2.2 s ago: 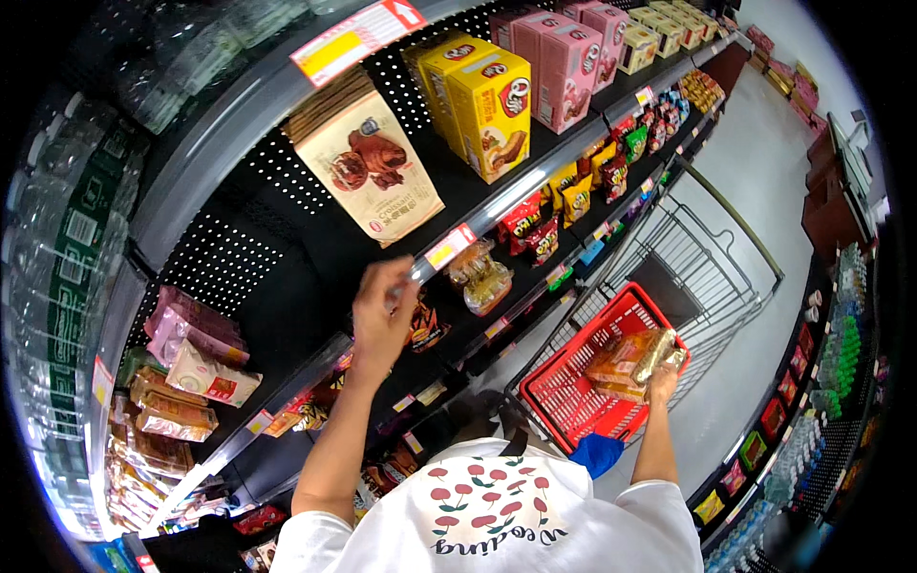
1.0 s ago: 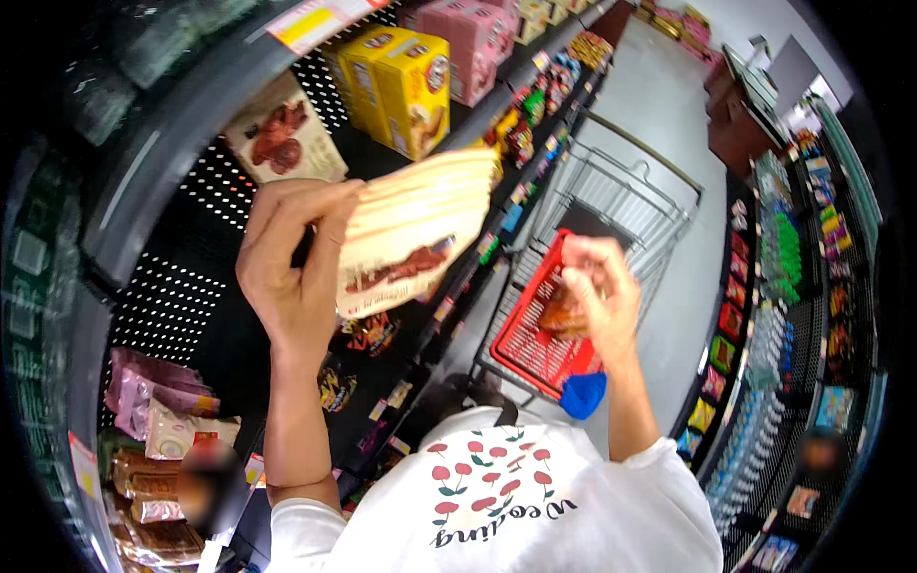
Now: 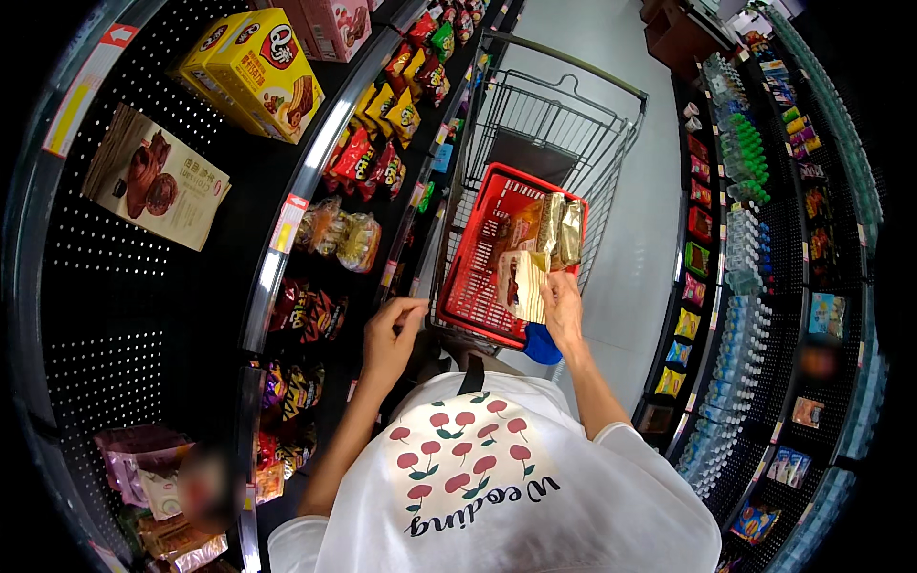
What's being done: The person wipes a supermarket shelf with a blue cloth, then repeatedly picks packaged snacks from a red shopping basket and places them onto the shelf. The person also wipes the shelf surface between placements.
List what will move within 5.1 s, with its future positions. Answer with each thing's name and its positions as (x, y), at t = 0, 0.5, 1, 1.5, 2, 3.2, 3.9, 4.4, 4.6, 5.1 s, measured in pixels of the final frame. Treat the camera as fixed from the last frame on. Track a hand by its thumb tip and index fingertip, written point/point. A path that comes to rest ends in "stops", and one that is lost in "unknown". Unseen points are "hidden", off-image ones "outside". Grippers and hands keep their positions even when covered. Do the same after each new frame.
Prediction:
stack of cream chocolate snack pouches: (523, 284) (525, 300) (528, 301) (504, 300) stops
stack of cream chocolate snack pouches: (158, 179) (158, 179) (168, 184) (181, 180) (224, 207) (524, 288) (545, 298) stops
blue cloth: (542, 344) (542, 344) (542, 344) (542, 344) (542, 344) (542, 344) (549, 341) (553, 338) (574, 333) (436, 282)
left hand: (418, 311)/(423, 303) (335, 297)/(337, 288) (111, 200)/(92, 199) (121, 191)/(104, 188) (138, 213)/(140, 200) (399, 330)/(405, 326) (385, 351)/(389, 346) (382, 343)/(385, 339) (374, 343)/(377, 336) (335, 353)/(334, 343)
right hand: (545, 285)/(549, 285) (553, 301)/(557, 295) (559, 296)/(568, 286) (527, 293)/(526, 286) (514, 247)/(511, 238) (527, 283)/(534, 286) (570, 326)/(596, 318) (561, 338)/(568, 342) (587, 331)/(589, 334) (482, 257)/(478, 243)

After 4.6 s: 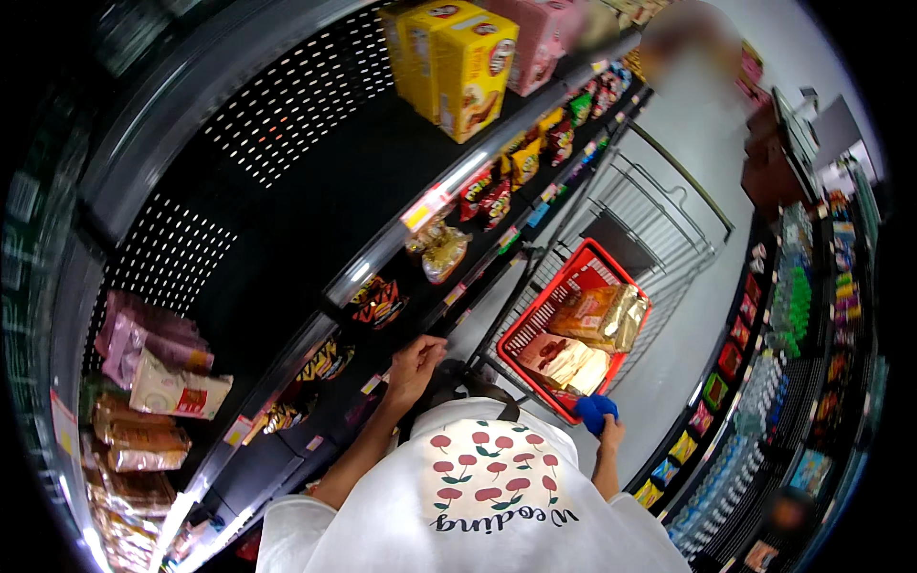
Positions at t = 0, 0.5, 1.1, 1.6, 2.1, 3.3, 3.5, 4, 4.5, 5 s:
blue cloth: (595, 413) (554, 311) (317, 344) (263, 402) (216, 332) (229, 331) (241, 321) (280, 293) (302, 262) (325, 230)
left hand: (439, 347)/(443, 342) (408, 339)/(410, 331) (307, 398)/(315, 388) (291, 432)/(296, 423) (288, 424)/(294, 413) (301, 394)/(293, 387) (295, 386)/(285, 379) (270, 350)/(263, 343) (273, 331)/(260, 324) (272, 334)/(258, 327)
right hand: (605, 415)/(604, 419) (573, 312)/(571, 299) (313, 343)/(332, 330) (257, 411)/(266, 399) (247, 339)/(237, 325) (232, 323)/(218, 301) (245, 292)/(237, 275) (300, 313)/(282, 297) (292, 231)/(287, 213) (338, 252)/(326, 229)

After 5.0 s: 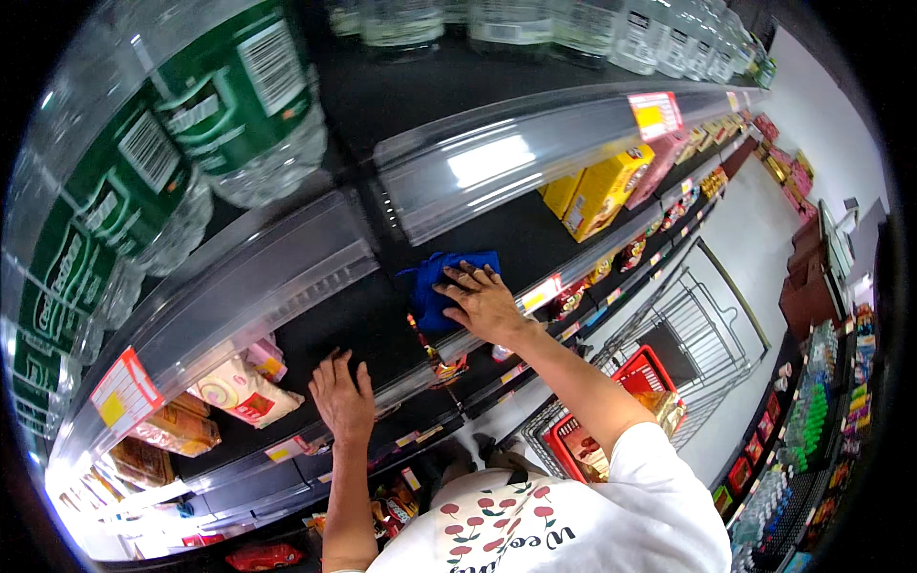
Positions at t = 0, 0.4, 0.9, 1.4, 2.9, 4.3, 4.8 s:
blue cloth: (447, 286) (521, 241) (486, 249) (448, 259) hidden hidden hidden
right hand: (448, 310)/(440, 285) (508, 256)/(513, 232) (421, 240)/(438, 214) (450, 243)/(452, 248) (443, 175)/(445, 170) (369, 228)/(375, 218) (364, 240)/(368, 234)

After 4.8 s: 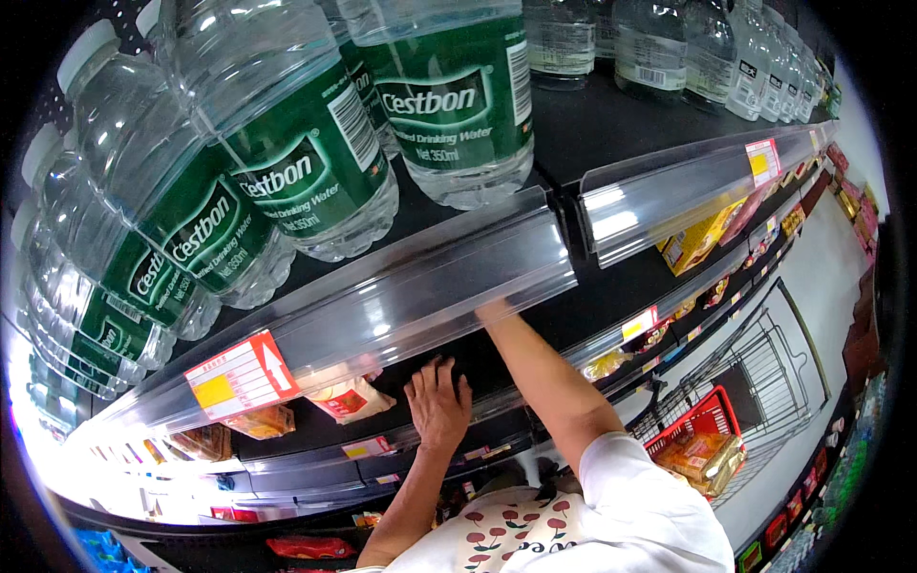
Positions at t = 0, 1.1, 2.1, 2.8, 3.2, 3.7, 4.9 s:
blue cloth: hidden hidden hidden (584, 264) (562, 353) (626, 320) (718, 264)
left hand: (462, 379)/(451, 360) (458, 380)/(449, 361) (450, 382)/(443, 364) (451, 378)/(444, 361) (446, 379)/(439, 360) (437, 379)/(432, 360) (430, 373)/(417, 364)
right hand: (465, 254)/(469, 249) (452, 290)/(453, 289) (550, 257)/(551, 242) (581, 269)/(579, 256) (554, 392)/(556, 374) (612, 352)/(622, 337) (709, 287)/(717, 275)

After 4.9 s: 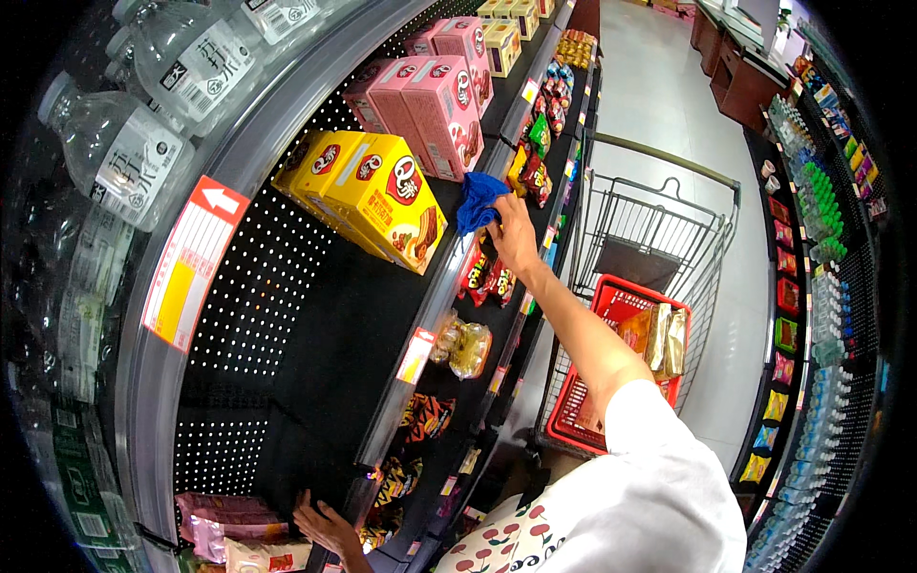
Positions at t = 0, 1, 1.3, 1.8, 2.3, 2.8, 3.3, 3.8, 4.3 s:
blue cloth: (480, 202) (525, 290) (559, 393) (663, 450) (644, 451) stops
gold bag of small breads: (642, 334) (642, 334) (642, 334) (642, 334) (642, 334) (642, 334) (627, 337) (645, 312) (531, 472)
left hand: (315, 500)/(308, 496) (315, 497)/(305, 489) (313, 497)/(304, 490) (378, 474)/(379, 463) (431, 467)/(435, 457) (457, 474)/(460, 465) (457, 489)/(459, 482) (480, 480)/(477, 470) (530, 482)/(479, 443)
right hand: (495, 224)/(494, 207) (536, 270)/(535, 267) (566, 375)/(558, 370) (665, 440)/(665, 435) (633, 459)/(639, 452) (657, 364)/(662, 363) (642, 343)/(648, 347) (680, 326)/(682, 323) (604, 437)/(610, 438)

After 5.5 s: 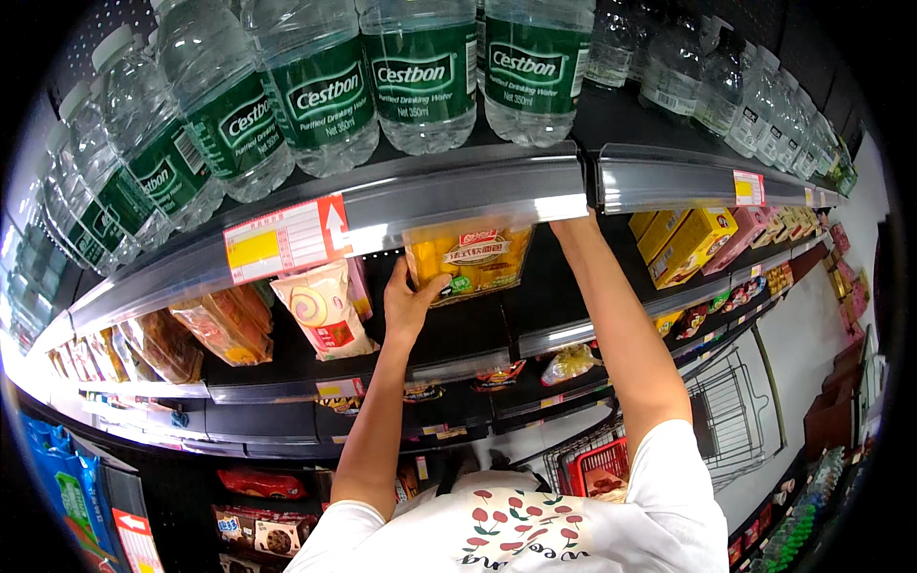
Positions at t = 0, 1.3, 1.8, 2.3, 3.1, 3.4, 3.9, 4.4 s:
gold bag of small breads: (467, 258) (462, 257) (462, 223) stops
gold bag of small breads: (664, 490) (664, 490) (664, 490) (664, 490) (643, 488) (649, 478) (700, 431) (624, 372)
left hand: (446, 277)/(424, 261) (420, 274)/(404, 250) (422, 313)/(415, 307) (441, 314)/(428, 331) (432, 315)/(419, 333) (442, 318)/(428, 335) (460, 327)/(451, 337) (566, 414)/(549, 345)
right hand: (547, 161)/(545, 151) (489, 245)/(500, 222) (552, 326)/(558, 307) (639, 475)/(644, 469) (645, 504)/(648, 509) (664, 486)/(661, 489) (732, 448)/(734, 449) (719, 372)/(727, 377)

